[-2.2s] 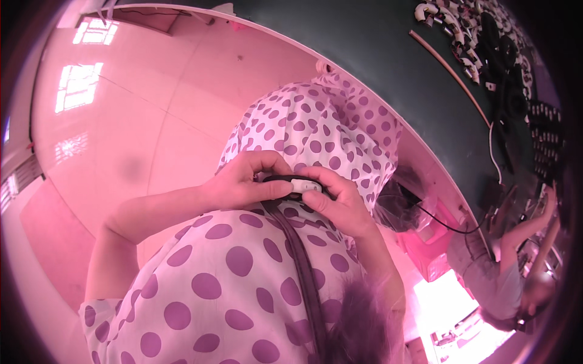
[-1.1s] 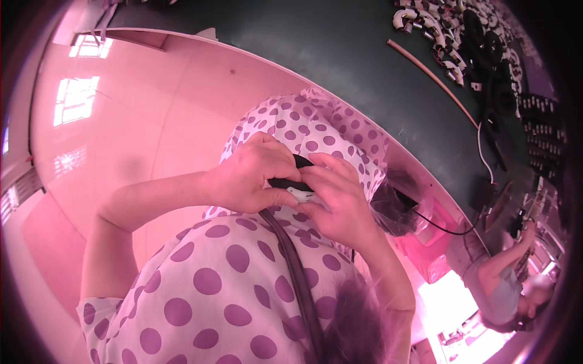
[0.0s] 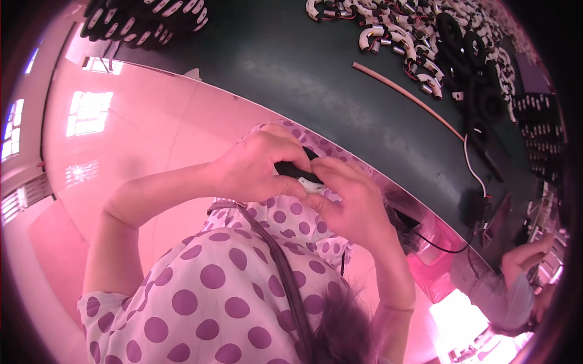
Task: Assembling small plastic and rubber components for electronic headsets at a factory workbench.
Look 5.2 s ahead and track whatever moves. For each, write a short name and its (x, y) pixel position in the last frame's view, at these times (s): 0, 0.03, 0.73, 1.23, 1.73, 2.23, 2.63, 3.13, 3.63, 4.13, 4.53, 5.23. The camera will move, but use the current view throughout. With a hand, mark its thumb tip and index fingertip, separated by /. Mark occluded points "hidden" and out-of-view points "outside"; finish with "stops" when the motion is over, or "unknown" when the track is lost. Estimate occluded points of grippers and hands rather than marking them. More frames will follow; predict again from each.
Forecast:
black rubber ring with white insert: (300, 170) (300, 168) (293, 202) (292, 206) (300, 201) (287, 232) (283, 239) (280, 243) (278, 246) (278, 250) (273, 250) (264, 249)
left hand: (298, 196)/(300, 170) (298, 195)/(299, 169) (277, 200)/(290, 188) (273, 212)/(287, 202) (296, 218)/(296, 204) (300, 217)/(297, 221) (286, 226)/(284, 233) (278, 229)/(274, 236) (274, 234)/(274, 236) (275, 240)/(266, 242) (270, 244)/(264, 248) (253, 243)/(258, 247)
right hand: (306, 199)/(316, 172) (305, 199)/(315, 173) (287, 224)/(291, 218) (285, 224)/(289, 220) (305, 216)/(304, 206) (308, 190)/(308, 185) (302, 206)/(296, 203) (298, 218)/(295, 215) (297, 220)/(293, 219) (291, 216)/(289, 213) (285, 225)/(284, 223) (280, 239)/(284, 235)

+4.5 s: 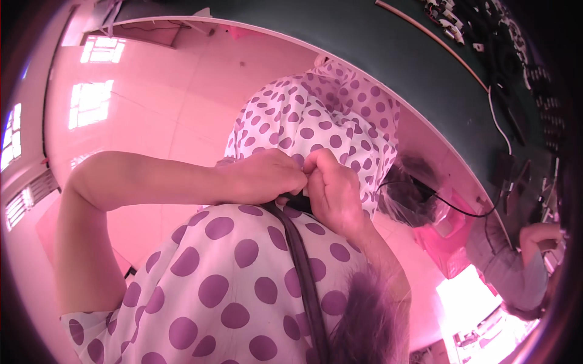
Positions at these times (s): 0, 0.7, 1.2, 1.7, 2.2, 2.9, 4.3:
black rubber ring with white insert: (299, 200) (287, 200) (286, 203) (279, 202) (276, 202) (286, 188) (295, 185)
left hand: (295, 192)/(287, 198) (273, 192)/(280, 198) (280, 194)/(275, 198) (279, 191)/(276, 198) (278, 190)/(279, 199) (286, 201)/(289, 176) (298, 200)/(302, 167)
right hand: (312, 169)/(312, 166) (305, 188)/(311, 183) (302, 192)/(308, 185) (296, 189)/(303, 181) (284, 168)/(290, 167) (298, 148)/(286, 152) (313, 158)/(306, 144)

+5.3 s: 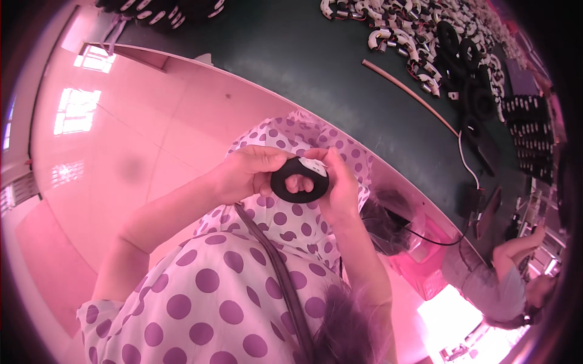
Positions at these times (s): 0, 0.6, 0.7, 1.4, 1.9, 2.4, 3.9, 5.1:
black rubber ring with white insert: (300, 179) (303, 185) (304, 184) (307, 181) (300, 183) (297, 192) (300, 192) (290, 205)
left hand: (285, 154)/(300, 169) (293, 169)/(300, 174) (292, 171)/(301, 175) (295, 163)/(300, 182) (295, 159)/(292, 186) (298, 170)/(286, 183) (302, 168)/(297, 181) (284, 186)/(289, 182)
right hand: (335, 148)/(308, 154) (326, 167)/(313, 169) (324, 171)/(312, 171) (329, 156)/(318, 161) (314, 157)/(301, 163) (305, 167)/(299, 167) (308, 167)/(303, 161) (301, 179)/(293, 181)

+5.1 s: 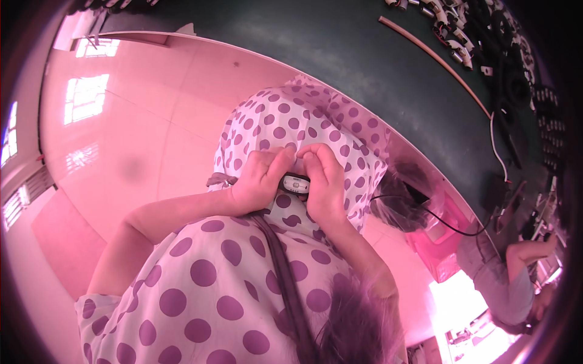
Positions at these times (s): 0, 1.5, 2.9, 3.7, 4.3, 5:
black rubber ring with white insert: (294, 185) (305, 186) (310, 173) (284, 122) (247, 110) (271, 190)
left hand: (287, 164)/(294, 158) (301, 169)/(300, 168) (301, 194)/(309, 162) (290, 138)/(291, 117) (243, 125)/(248, 97) (255, 193)/(279, 173)
right hand: (307, 155)/(299, 157) (316, 157)/(307, 159) (342, 151)/(321, 150) (298, 132)/(301, 110) (259, 122)/(266, 97) (282, 189)/(285, 186)

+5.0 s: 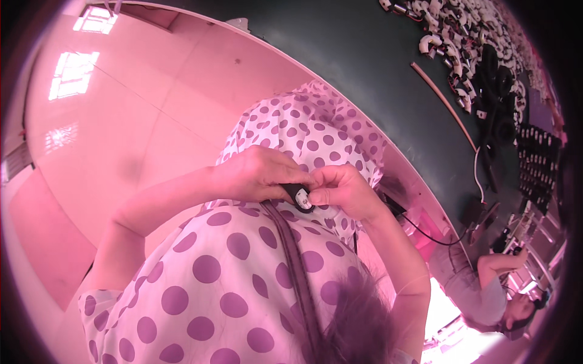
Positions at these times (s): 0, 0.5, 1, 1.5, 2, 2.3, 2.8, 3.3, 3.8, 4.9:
black rubber ring with white insert: (299, 196) (307, 194) (302, 177) (304, 178) (309, 182) (311, 180) (315, 178) (320, 183) (315, 190) (81, 47)
left hand: (280, 196)/(310, 181) (294, 203)/(315, 180) (300, 187)/(307, 163) (302, 184)/(304, 162) (299, 188)/(297, 163) (299, 171)/(302, 156) (306, 181)/(309, 163) (302, 180)/(304, 163) (298, 189)/(310, 170) (93, 44)/(89, 29)
right hand: (310, 196)/(311, 193) (336, 187)/(335, 184) (317, 186)/(321, 176) (319, 184)/(323, 182) (332, 176)/(337, 169) (309, 175)/(318, 169) (311, 175)/(317, 168) (313, 179)/(318, 173) (306, 184)/(312, 173) (423, 131)/(422, 132)

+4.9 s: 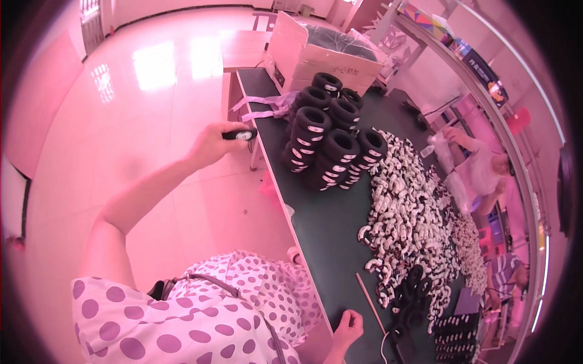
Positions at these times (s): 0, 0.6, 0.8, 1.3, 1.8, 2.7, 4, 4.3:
black rubber ring with white insert: (240, 135) (309, 78) (318, 82) (320, 90) (321, 93) (357, 119) stops
black rubber ring: hidden hidden hidden hidden hidden hidden (362, 288) (350, 278)
left hand: (244, 144)/(248, 130) (308, 92)/(316, 77) (313, 96)/(322, 82) (315, 104)/(325, 89) (316, 105)/(327, 89) (316, 205)/(332, 190) (359, 277)/(370, 268) (351, 282)/(358, 275)
right hand: (348, 313)/(347, 313) (348, 313)/(348, 314) (346, 314)/(347, 315) (346, 313)/(347, 314) (346, 313)/(347, 314) (343, 312)/(344, 312) (360, 303)/(364, 294) (380, 288)/(381, 282)

